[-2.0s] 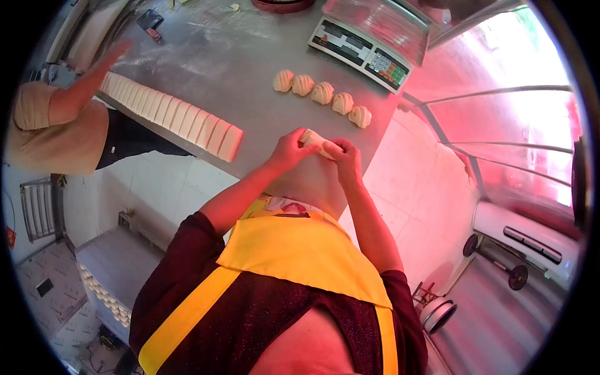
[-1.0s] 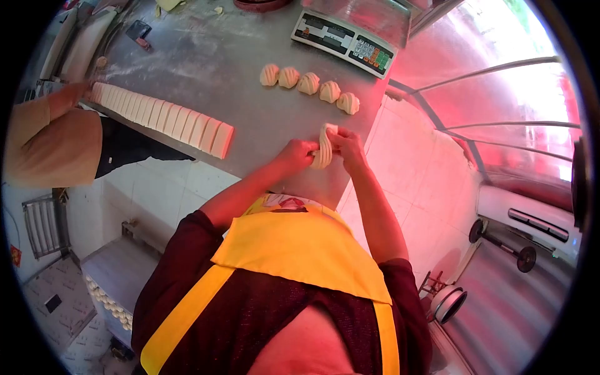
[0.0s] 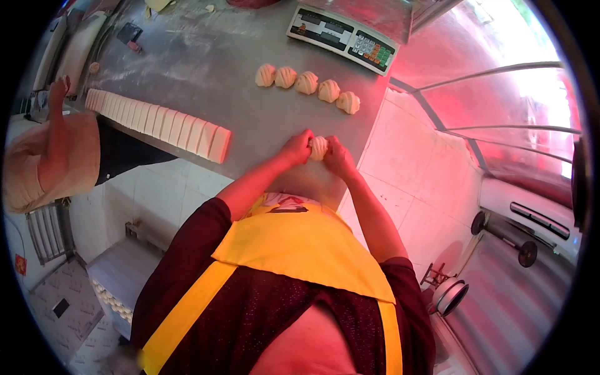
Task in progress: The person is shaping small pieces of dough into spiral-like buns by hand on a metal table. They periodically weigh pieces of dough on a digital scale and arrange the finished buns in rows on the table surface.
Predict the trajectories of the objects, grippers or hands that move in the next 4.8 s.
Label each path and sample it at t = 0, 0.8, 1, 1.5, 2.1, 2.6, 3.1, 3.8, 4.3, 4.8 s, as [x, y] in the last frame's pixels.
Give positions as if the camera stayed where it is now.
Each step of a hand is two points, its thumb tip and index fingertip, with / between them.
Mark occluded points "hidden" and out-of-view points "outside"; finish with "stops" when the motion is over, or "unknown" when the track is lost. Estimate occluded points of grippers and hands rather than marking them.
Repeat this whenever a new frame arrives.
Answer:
dough piece for spiral bun: [318, 148] [317, 146] [317, 148] [257, 109] [245, 74] stops
dough piece for spiral bun: [220, 145] [220, 145] [220, 145] [220, 145] [220, 145] [271, 125] [301, 162] [262, 154] [278, 114] [305, 136]
left hand: [311, 147]/[312, 140] [310, 143]/[307, 142] [309, 141]/[306, 138] [248, 111]/[247, 106] [210, 90]/[211, 82] [231, 119]/[257, 117] [303, 142]/[314, 156] [261, 144]/[268, 147] [267, 105]/[269, 109] [299, 124]/[295, 122]
right hand: [323, 149]/[326, 142] [325, 147]/[325, 140] [326, 148]/[327, 141] [297, 127]/[297, 121] [222, 139]/[225, 126] [274, 128]/[277, 121] [315, 145]/[307, 134] [267, 74]/[268, 67] [282, 130]/[283, 105] [313, 137]/[311, 127]

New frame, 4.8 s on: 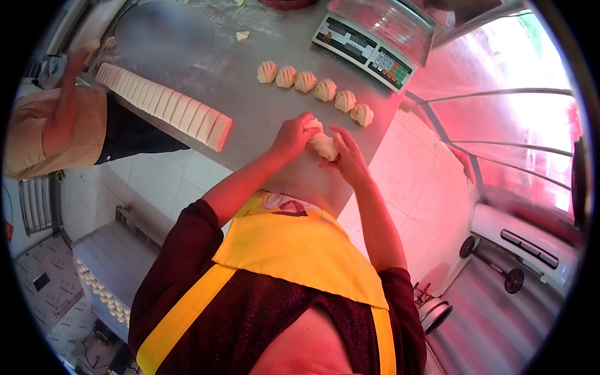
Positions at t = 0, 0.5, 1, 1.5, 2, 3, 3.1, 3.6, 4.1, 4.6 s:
dough piece for spiral bun: [321, 141] [333, 149] [331, 149] [326, 156] [326, 156] [351, 140] stops
dough piece for spiral bun: [219, 132] [219, 132] [219, 132] [219, 132] [219, 132] [219, 132] [219, 132] [219, 132] [260, 122] [300, 143]
left hand: [317, 128]/[313, 126] [323, 159]/[327, 154] [326, 148]/[327, 146] [319, 154]/[322, 149] [321, 155]/[320, 147] [342, 134]/[342, 129] [340, 136]/[340, 127] [266, 163]/[268, 161] [254, 128]/[259, 114] [287, 135]/[299, 131]
right hand: [330, 142]/[328, 132] [336, 134]/[335, 134] [339, 144]/[331, 149] [332, 161]/[336, 153] [334, 162]/[336, 155] [356, 144]/[360, 141] [362, 144]/[363, 142] [229, 124]/[240, 118] [267, 122]/[272, 119] [308, 149]/[309, 145]

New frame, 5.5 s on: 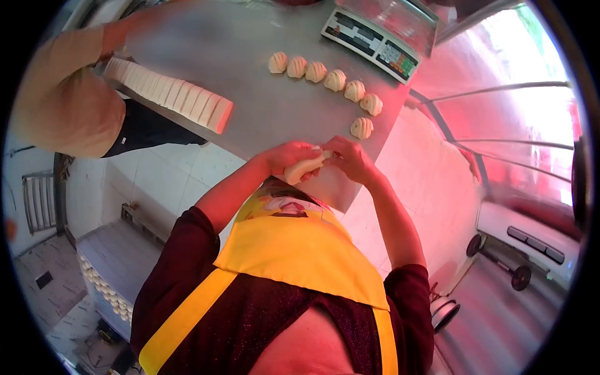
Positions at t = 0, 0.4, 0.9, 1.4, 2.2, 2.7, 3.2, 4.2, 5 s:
dough piece for spiral bun: [306, 168] [275, 147] [291, 108] [310, 123] [328, 148] [326, 160] [327, 160] [342, 116] [342, 116]
dough piece for spiral bun: [220, 115] [220, 115] [220, 115] [220, 115] [220, 115] [220, 115] [220, 115] [220, 115] [265, 110]
left hand: [320, 151]/[323, 164] [280, 135]/[287, 140] [281, 97]/[283, 98] [306, 116]/[305, 114] [326, 143]/[327, 140] [320, 158]/[320, 152] [321, 158]/[319, 153] [317, 123]/[319, 111] [270, 118]/[274, 103]
right hand: [328, 161]/[323, 151] [287, 76]/[286, 69] [298, 120]/[298, 100] [317, 143]/[316, 124] [332, 139]/[326, 147] [331, 163]/[334, 153] [331, 164]/[335, 157] [338, 131]/[338, 128] [271, 112]/[273, 110]

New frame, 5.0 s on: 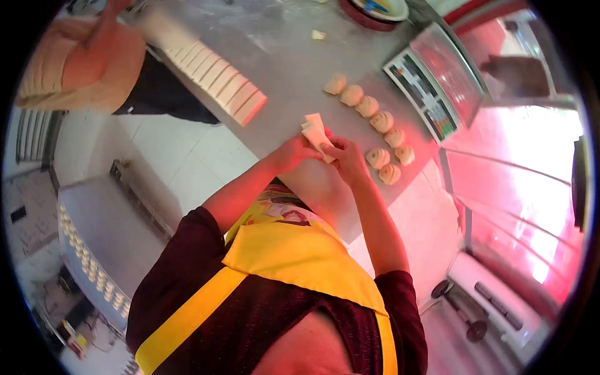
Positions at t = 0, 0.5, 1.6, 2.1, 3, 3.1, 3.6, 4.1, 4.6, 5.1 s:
dough piece for spiral bun: [319, 137] [361, 176] [324, 194] [336, 145] [367, 186] [362, 192] [357, 186] [348, 194] [349, 193] [347, 179]
small dough scrap: hidden hidden [358, 119] [343, 30] stops
left hand: [324, 150]/[330, 133] [363, 166]/[372, 168] [338, 197]/[336, 200] [332, 132]/[331, 132] [358, 192]/[361, 187] [358, 191]/[361, 186] [351, 183]/[352, 179] [343, 194]/[346, 187] [343, 192]/[345, 186] [340, 171]/[341, 165]
right hand: [325, 142]/[324, 138] [362, 186]/[361, 182] [369, 128]/[364, 125] [346, 156]/[350, 142] [376, 174]/[373, 173] [371, 177]/[365, 177] [366, 187]/[357, 187] [352, 195]/[357, 187] [353, 198]/[357, 189] [361, 193]/[362, 188]

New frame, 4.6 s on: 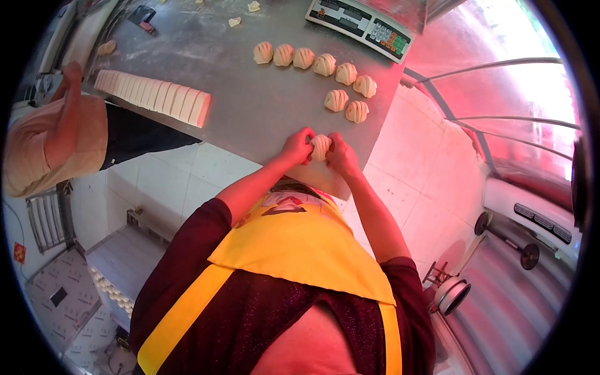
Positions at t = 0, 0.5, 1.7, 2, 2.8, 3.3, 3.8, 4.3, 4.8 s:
dough piece for spiral bun: [321, 146] [312, 134] [316, 93] stops
dough piece for spiral bun: [200, 109] [200, 109] [239, 105] [281, 116] [302, 130] [319, 144] stops
left hand: [312, 147]/[313, 141] [302, 129]/[302, 123] [234, 110]/[231, 93] [268, 117]/[274, 107] [296, 125]/[293, 120] [311, 148]/[310, 142] [316, 141]/[318, 131] [309, 138]/[309, 131] [314, 143]/[316, 135]
right hand: [328, 151]/[329, 140] [328, 140]/[330, 136] [242, 107]/[245, 103] [287, 116]/[288, 116] [312, 153]/[309, 133] [321, 127]/[318, 132] [325, 132]/[319, 142] [322, 142]/[323, 135] [327, 146]/[326, 138]

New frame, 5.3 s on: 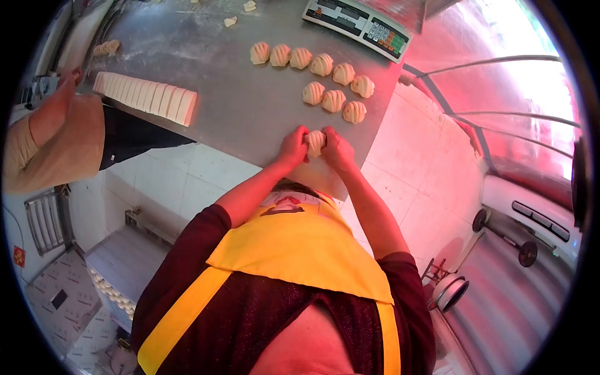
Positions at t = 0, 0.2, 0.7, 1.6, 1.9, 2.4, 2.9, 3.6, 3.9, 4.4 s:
dough piece for spiral bun: [315, 142] [315, 143] [315, 141] [291, 85] stops
dough piece for spiral bun: [186, 109] [186, 109] [186, 109] [186, 109] [185, 108] [233, 98] [279, 151] [247, 172] [242, 110] [275, 107]
small dough scrap: hidden hidden hidden hidden hidden hidden hidden [301, 100] [242, 11] [242, 11]
left hand: [309, 140]/[309, 135] [306, 138]/[306, 133] [307, 136]/[305, 137] [267, 100]/[262, 73] [229, 119]/[231, 112] [230, 103]/[237, 87] [286, 136]/[298, 148] [253, 162]/[263, 168] [237, 97]/[248, 90] [266, 97]/[272, 103]
right hand: [322, 143]/[326, 133] [323, 142]/[324, 135] [323, 141]/[325, 130] [280, 104]/[282, 96] [187, 100]/[193, 86] [238, 101]/[240, 100] [295, 134]/[285, 126] [298, 100]/[297, 97] [262, 86]/[257, 82] [289, 107]/[280, 91]

